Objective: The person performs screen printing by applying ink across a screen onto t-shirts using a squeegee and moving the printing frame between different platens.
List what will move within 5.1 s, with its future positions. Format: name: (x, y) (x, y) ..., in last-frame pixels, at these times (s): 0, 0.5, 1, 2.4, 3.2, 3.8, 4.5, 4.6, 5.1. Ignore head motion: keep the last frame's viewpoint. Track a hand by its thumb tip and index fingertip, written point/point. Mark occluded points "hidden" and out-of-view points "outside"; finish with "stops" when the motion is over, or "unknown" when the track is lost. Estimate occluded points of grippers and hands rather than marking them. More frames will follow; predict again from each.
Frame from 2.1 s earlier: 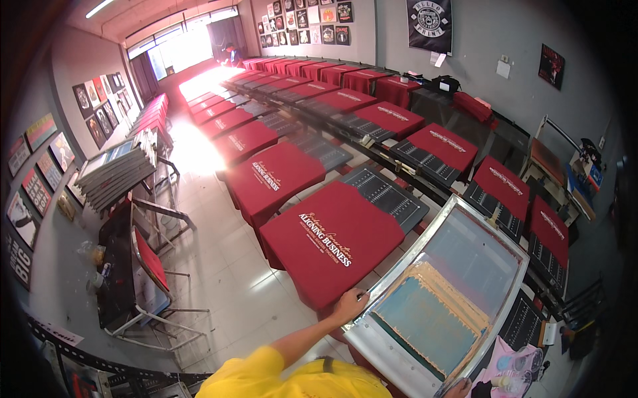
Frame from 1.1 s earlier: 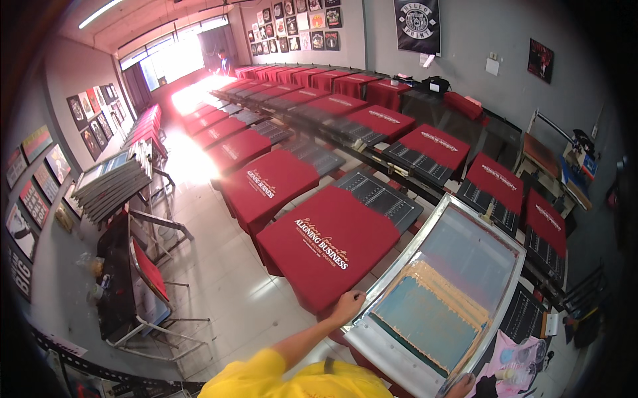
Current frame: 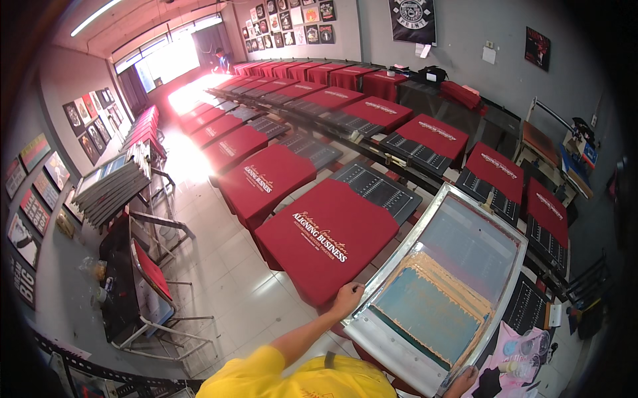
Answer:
aluminium screen printing frame: (443, 286) (444, 287) (446, 287) (438, 304) stops
metal-handled squeegee: (398, 348) (398, 348) (396, 350) (384, 366) stops
left hand: (362, 286)/(362, 286) (362, 286)/(361, 287) (357, 287)/(357, 288) (345, 291)/(344, 303) (346, 288)/(345, 300) (345, 292)/(347, 297) stops
right hand: (471, 368)/(472, 367) (470, 369)/(472, 366) (466, 370)/(469, 368) (454, 386)/(457, 382) stops

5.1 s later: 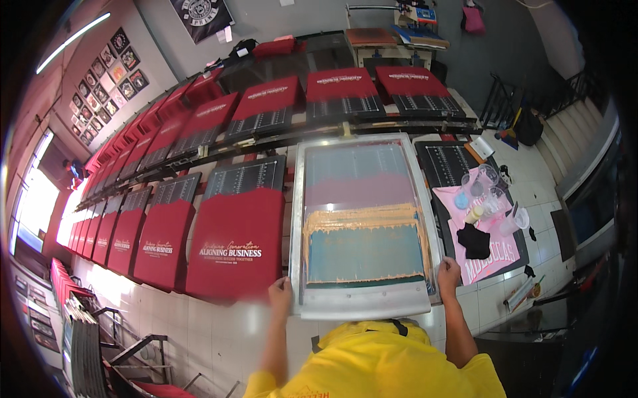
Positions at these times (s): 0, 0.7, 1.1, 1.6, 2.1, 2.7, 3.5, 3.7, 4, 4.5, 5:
metal-handled squeegee: (365, 300) (365, 302) (362, 303) (363, 293) (365, 291) (361, 238) (362, 228) (356, 207) (364, 239) (366, 288) (363, 288)
left hand: (287, 280)/(288, 279) (284, 280)/(285, 279) (314, 321)/(318, 334) (355, 320)/(361, 326) (351, 314)/(358, 324) (350, 317)/(355, 326) (351, 317)/(354, 328) (350, 315)/(354, 326) (351, 315)/(354, 326) (349, 321)/(355, 327) (314, 301)/(320, 286)
right hand: (443, 262)/(443, 258) (440, 264)/(442, 259) (393, 318)/(388, 297) (388, 304)/(382, 289) (387, 300)/(383, 288) (381, 244)/(377, 236) (380, 236)/(377, 225) (380, 218)/(379, 206) (386, 250)/(385, 238) (387, 295)/(385, 285) (409, 288)/(402, 274)

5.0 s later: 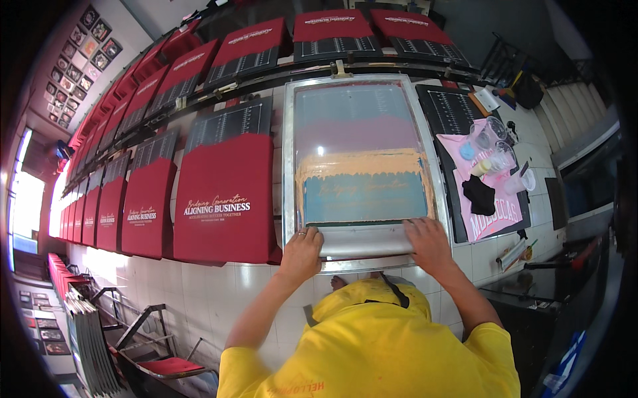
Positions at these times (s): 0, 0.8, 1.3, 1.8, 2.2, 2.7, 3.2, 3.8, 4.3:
aluminium screen printing frame: (359, 167) (359, 167) (359, 167) (359, 167) (359, 167) (359, 167) (359, 167) (360, 169) (281, 175)
metal-handled squeegee: (366, 241) (369, 240) (370, 261) (362, 180) (365, 160) (369, 250) (369, 254) (367, 258) (293, 267)
left hand: (313, 256)/(318, 239) (311, 248)/(319, 231) (313, 259)/(318, 248) (304, 187)/(313, 177) (298, 167)/(306, 158) (312, 258)/(319, 244) (315, 264)/(309, 240) (283, 235)/(281, 232) (215, 242)/(218, 239)
right hand: (416, 242)/(408, 227) (427, 242)/(421, 229) (426, 256)/(422, 242) (418, 182)/(414, 173) (429, 163)/(426, 156) (425, 254)/(422, 238) (428, 245)/(438, 228) (452, 218)/(448, 228) (390, 237)/(389, 245)

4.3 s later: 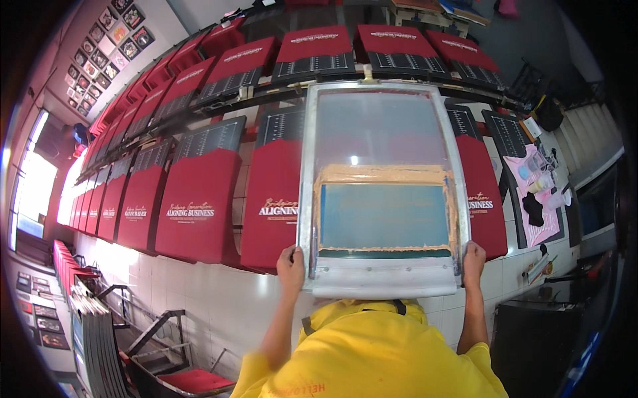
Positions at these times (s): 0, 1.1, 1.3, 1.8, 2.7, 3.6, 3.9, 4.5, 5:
aluminium screen printing frame: (382, 181) (310, 181) (311, 181) (304, 182) (313, 185) stops
metal-handled squeegee: (383, 276) (315, 263) (315, 264) (305, 264) (309, 241) (313, 196) (310, 187) (314, 183) (315, 238)
left hand: (297, 249)/(298, 246) (236, 237)/(242, 238) (238, 238)/(243, 239) (241, 260)/(238, 248) (295, 283)/(309, 293) (302, 285)/(304, 298) stops
right hand: (472, 244)/(469, 252) (402, 237)/(399, 242) (401, 237)/(399, 241) (370, 266)/(379, 244) (323, 252)/(321, 241) (329, 203)/(322, 193) (326, 196)/(319, 185) (328, 192)/(328, 179) (330, 246)/(327, 234)

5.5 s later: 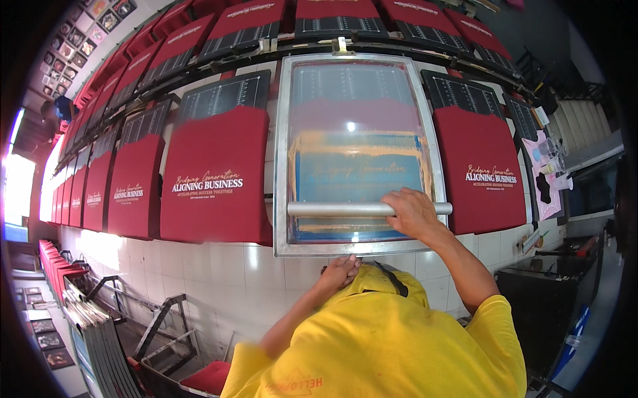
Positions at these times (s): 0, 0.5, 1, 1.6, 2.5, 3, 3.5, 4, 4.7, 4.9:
metal-handled squeegee: (367, 209) (367, 217) (364, 220) (367, 221) (368, 185) (365, 241) (325, 281) (325, 281) (366, 241) (358, 239)
left hand: (355, 255)/(358, 268) (355, 255)/(358, 269) (317, 240)/(322, 220) (305, 228)/(312, 213) (297, 196)/(306, 181) (302, 255)/(313, 234) outside unknown
right hand: (392, 217)/(389, 206) (390, 226)/(385, 214) (390, 228)/(383, 215) (422, 228)/(419, 216) (425, 192)/(422, 185) (404, 256)/(412, 235) (423, 228)/(426, 213) (450, 209)/(450, 196) (446, 210)/(450, 202) (441, 210)/(442, 204)

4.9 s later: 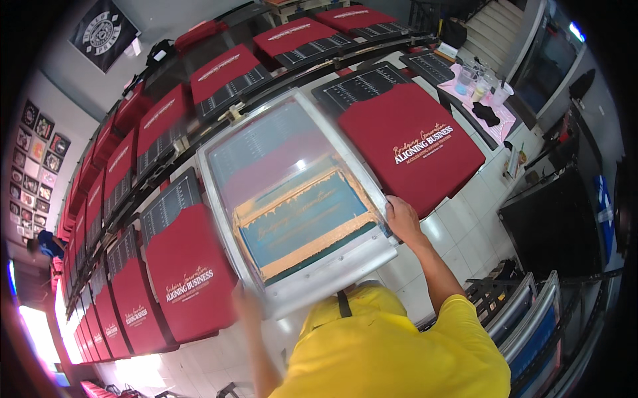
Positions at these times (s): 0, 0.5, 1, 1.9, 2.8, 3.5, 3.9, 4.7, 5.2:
aluminium screen printing frame: (290, 194) (291, 194) (287, 197) (213, 255) (200, 251) stops
metal-handled squeegee: (329, 272) (328, 279) (329, 277) (238, 332) (223, 321) (217, 324) (199, 333) (206, 325) (185, 273)
left hand: (243, 289)/(239, 280) (241, 291)/(244, 292) (236, 289)/(241, 287) (183, 328)/(185, 326) (173, 319)/(175, 316) (173, 319)/(173, 317) (190, 351)/(183, 337) (186, 337)/(184, 327) (161, 291)/(163, 282)
right hand: (390, 204)/(389, 197) (385, 201)/(384, 200) (387, 198)/(386, 204) (296, 272)/(302, 278) (270, 269)/(276, 271) (277, 263)/(283, 261) (260, 330)/(238, 312) (243, 313)/(232, 307) (221, 256)/(215, 253)

